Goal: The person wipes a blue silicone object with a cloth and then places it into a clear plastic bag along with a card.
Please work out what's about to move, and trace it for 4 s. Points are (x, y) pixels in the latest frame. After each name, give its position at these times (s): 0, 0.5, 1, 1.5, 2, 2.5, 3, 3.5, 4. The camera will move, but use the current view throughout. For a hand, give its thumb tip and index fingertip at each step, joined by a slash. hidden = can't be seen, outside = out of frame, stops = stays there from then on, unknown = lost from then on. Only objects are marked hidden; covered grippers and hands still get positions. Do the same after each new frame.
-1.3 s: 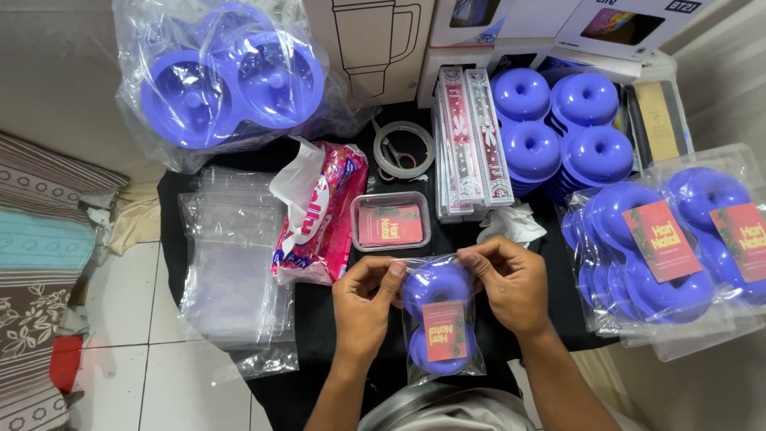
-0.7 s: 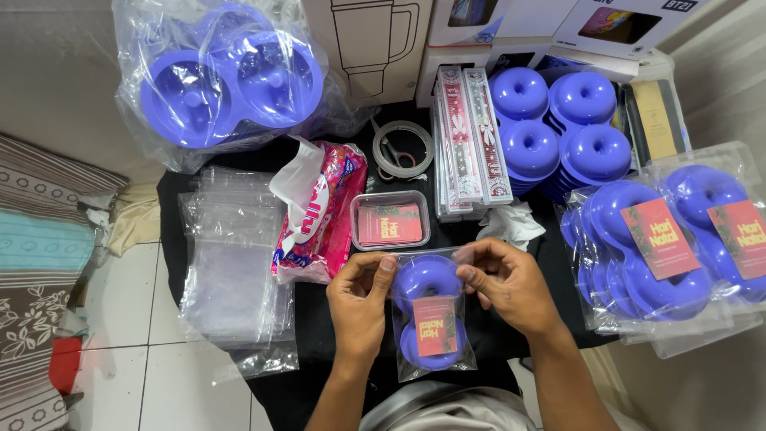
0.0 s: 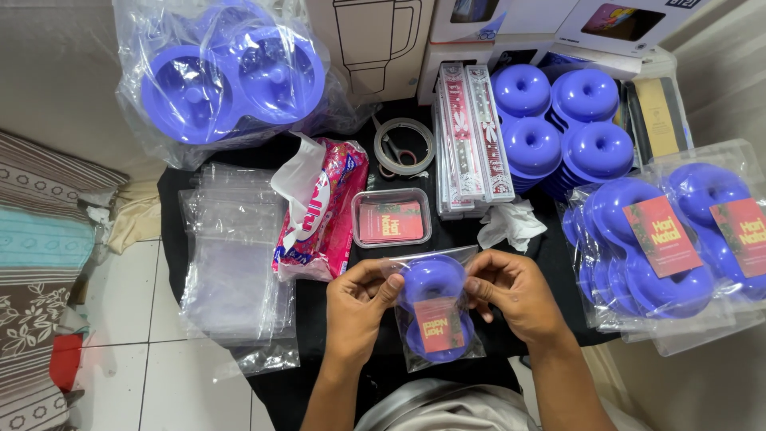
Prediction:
blue silicone donut mold in clear bag with red card: (436, 308) (449, 292) (452, 349) (501, 375) outside (753, 218) stops
left hand: (399, 277)/(398, 263) (408, 275)/(410, 265) (427, 314)/(423, 310) (437, 311)/(445, 312) (415, 293)/(425, 291) stops
right hand: (465, 282)/(468, 282) (481, 263)/(484, 266) (540, 303)/(476, 302) (555, 372)/(549, 343) outside outside outside (545, 265)/(544, 255) (514, 187)/(534, 142)

